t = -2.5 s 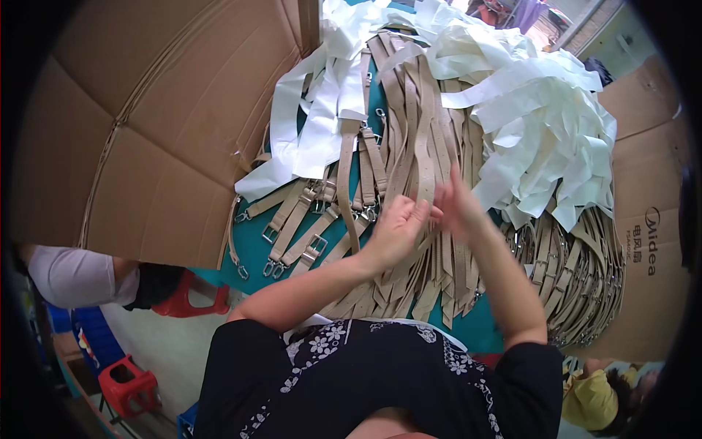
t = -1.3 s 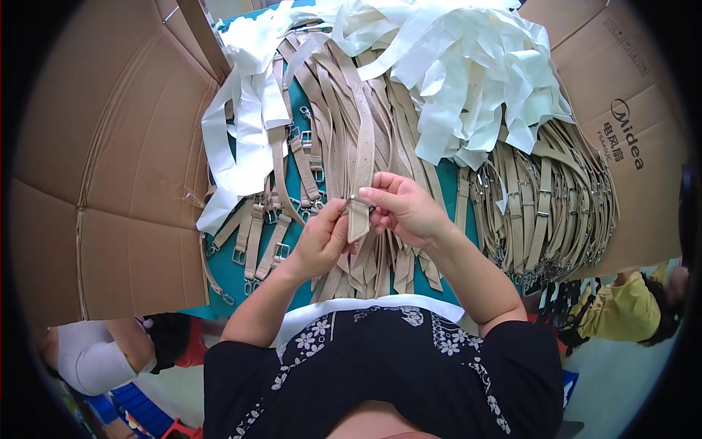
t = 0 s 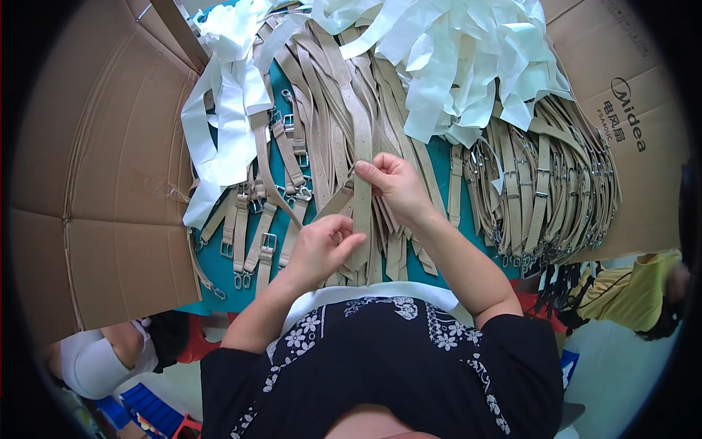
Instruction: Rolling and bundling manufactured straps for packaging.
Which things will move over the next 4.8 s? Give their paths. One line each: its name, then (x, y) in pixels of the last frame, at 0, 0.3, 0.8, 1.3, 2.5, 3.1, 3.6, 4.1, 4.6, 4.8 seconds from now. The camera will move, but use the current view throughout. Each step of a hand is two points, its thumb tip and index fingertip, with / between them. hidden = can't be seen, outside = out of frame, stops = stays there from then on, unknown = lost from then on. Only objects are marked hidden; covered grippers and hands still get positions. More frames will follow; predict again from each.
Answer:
long beige strap: (362, 148) (330, 130) (330, 133) (346, 124) (437, 135) (563, 72) hidden hidden hidden hidden
short beige buckle strap: (340, 199) (327, 218) (327, 229) (340, 193) (533, 233) (605, 151) hidden hidden hidden hidden
long beige strap: hidden hidden hidden hidden hidden hidden (345, 129) (350, 112) (355, 138) (344, 145)
left hand: (363, 237)/(348, 227) (326, 192)/(318, 187) (331, 216)/(313, 212) (335, 201)/(319, 202) (324, 37)/(338, 37) (417, 90)/(382, 82) (351, 210)/(347, 179) (348, 264)/(326, 219) (367, 209)/(387, 212) (369, 191)/(389, 187)
right hand: (358, 166)/(365, 177) (331, 170)/(342, 184) (325, 171)/(338, 184) (338, 155)/(348, 173) (526, 245)/(530, 211) (587, 135)/(590, 117) (330, 100)/(323, 108) (355, 72)/(336, 97) (351, 74)/(371, 82) (402, 185)/(400, 212)

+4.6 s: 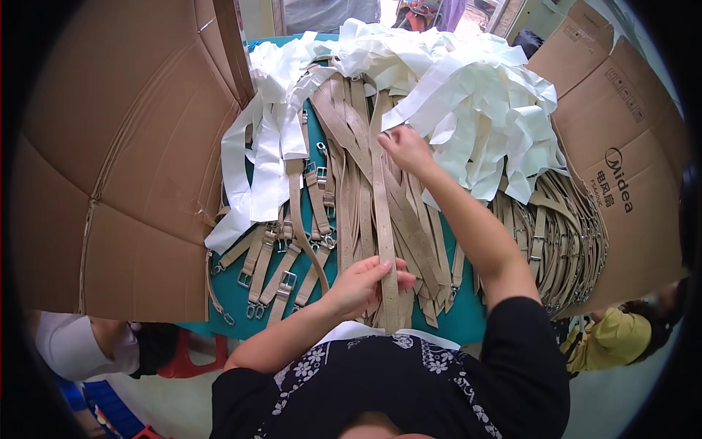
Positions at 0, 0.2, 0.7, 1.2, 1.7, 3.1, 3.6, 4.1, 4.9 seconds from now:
long beige strap: (381, 198) (375, 204) (412, 201) (428, 185) (435, 194) (420, 198) (398, 193) (394, 192) (404, 198)
short beige buckle strap: hidden hidden (320, 225) (302, 175) (362, 265) (377, 250) (375, 272) (368, 279) (399, 263)
left hand: (388, 261)/(404, 265) (393, 245)/(409, 244) (317, 220)/(332, 210) (310, 176)/(311, 176) (368, 270)/(374, 259) (376, 285)/(367, 276) (388, 237)/(388, 229) (372, 251)/(364, 248) (396, 291)/(381, 292)
right hand: (382, 139)/(396, 148) (420, 243)/(414, 266) (429, 296)/(424, 290) (414, 261)/(405, 260) (402, 232)/(395, 242) (402, 229)/(401, 240) (385, 229)/(386, 243) (378, 229)/(376, 243) (407, 211)/(401, 220)

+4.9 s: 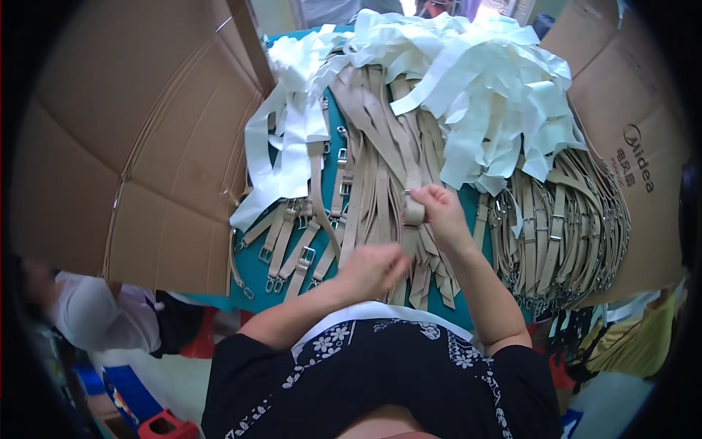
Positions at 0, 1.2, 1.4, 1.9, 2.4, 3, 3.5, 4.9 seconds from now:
long beige strap: (412, 176) (420, 179) (415, 179) (595, 104) hidden hidden hidden hidden
short beige buckle strap: (409, 239) (461, 253) (533, 251) (652, 239) hidden hidden hidden hidden
long beige strap: hidden hidden hidden hidden (395, 163) (395, 158) (387, 140) (412, 179)
left hand: (405, 266)/(391, 268) (359, 165)/(342, 183) (406, 165)/(419, 181) outside/(490, 6) (371, 112)/(357, 129) (353, 107)/(354, 113) (353, 61)/(342, 71) (393, 232)/(397, 223)
right hand: (416, 188)/(412, 198) (456, 230)/(451, 237) (444, 282)/(447, 270) (648, 242)/(655, 225) (507, 166)/(506, 157) (439, 227)/(445, 232) (437, 210)/(425, 211) (406, 225)/(399, 221)

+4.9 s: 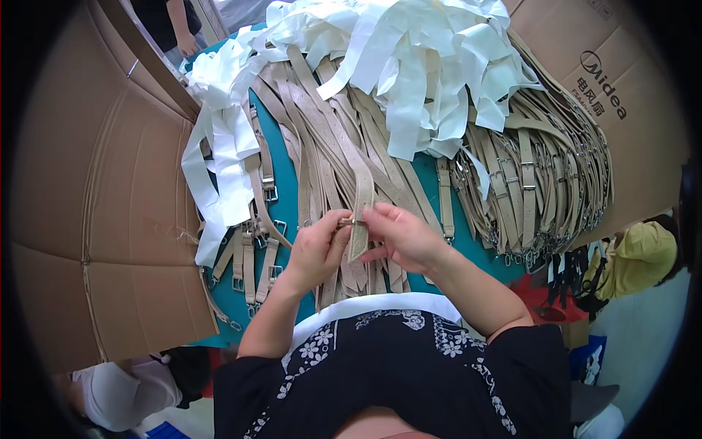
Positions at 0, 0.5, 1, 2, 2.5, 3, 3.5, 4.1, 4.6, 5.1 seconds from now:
long beige strap: (356, 165) (350, 175) (353, 176) (340, 160) (341, 165) (355, 155) (436, 83) hidden hidden hidden
short beige buckle strap: (349, 223) (358, 205) (356, 207) (353, 245) (351, 251) (383, 228) (563, 166) hidden hidden hidden
long beige strap: hidden hidden hidden hidden hidden hidden hidden hidden (293, 157) (332, 165)
left hand: (349, 229)/(351, 217) (358, 212)/(357, 204) (357, 214)/(357, 209) (338, 213)/(331, 211) (342, 222)/(339, 215) (387, 273)/(377, 285) (314, 24)/(325, 22) (320, 130)/(296, 130) (314, 203)/(307, 204) (290, 136)/(303, 134)
right hand: (359, 220)/(352, 215) (379, 219)/(376, 199) (368, 226)/(361, 209) (344, 195)/(347, 210) (339, 195)/(347, 210) (370, 176)/(368, 190) (556, 186)/(563, 151) (480, 134)/(478, 121) (314, 207)/(304, 221) (413, 223)/(394, 233)

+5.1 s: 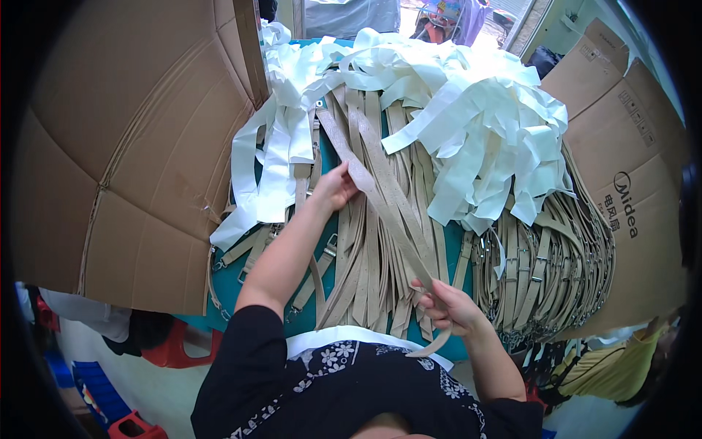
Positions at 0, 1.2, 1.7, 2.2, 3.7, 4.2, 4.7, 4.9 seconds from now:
long beige strap: (378, 205) (404, 182) (435, 183) (405, 197) (404, 191) (397, 199) (408, 201) (411, 200)
short beige buckle strap: hidden (308, 203) (389, 270) (383, 254) (382, 270) (374, 278) (387, 262) (391, 272)
left hand: (345, 161)/(357, 165) (304, 195)/(310, 195) (382, 272)/(390, 263) (382, 259)/(382, 249) (374, 269)/(374, 264) (376, 256)/(372, 250) (384, 261)/(373, 255) (387, 287)/(374, 291)
right hand: (434, 282)/(414, 285) (425, 269)/(420, 261) (429, 229)/(420, 229) (396, 253)/(391, 247) (395, 225)/(395, 229) (388, 235)/(386, 241) (400, 224)/(399, 233) (407, 225)/(406, 233)

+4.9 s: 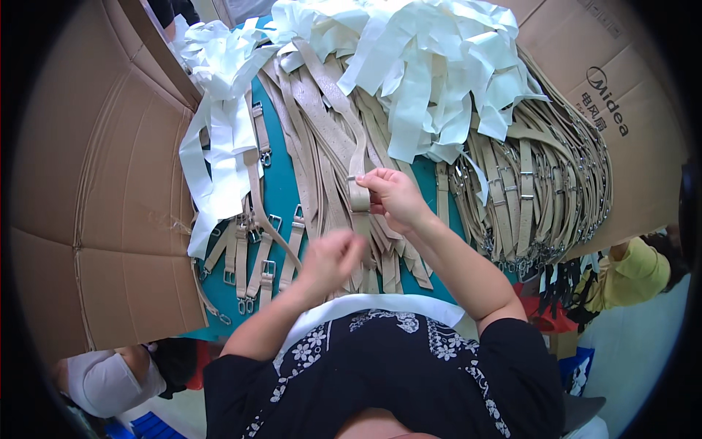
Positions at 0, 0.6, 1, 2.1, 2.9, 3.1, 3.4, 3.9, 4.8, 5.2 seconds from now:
long beige strap: (359, 148) (428, 106) (539, 66) hidden hidden hidden hidden hidden hidden hidden
short beige buckle strap: (361, 228) (542, 191) (599, 137) hidden hidden hidden hidden hidden hidden hidden
long beige strap: hidden hidden hidden (373, 150) (396, 115) (390, 97) (371, 141) (370, 136) (351, 164) (358, 166)
short beige buckle strap: hidden hidden hidden hidden hidden hidden (290, 152) (316, 218) (349, 216) (363, 214)
left hand: (361, 246)/(350, 254) (296, 39)/(310, 35) outside/(377, 7) (354, 115)/(365, 121) (317, 0)/(319, 3) (302, 14)/(304, 18) (287, 153)/(295, 147) (342, 206)/(339, 193) (354, 212)/(353, 206) (359, 212)/(361, 205)
right hand: (362, 175)/(364, 184) (536, 199)/(539, 170) (599, 135)/(606, 121) (406, 209)/(402, 211) (479, 241)/(473, 246) (440, 197)/(427, 196) (408, 220)/(399, 230) (417, 172)/(403, 177) (378, 260)/(384, 220) (376, 218)/(374, 198)

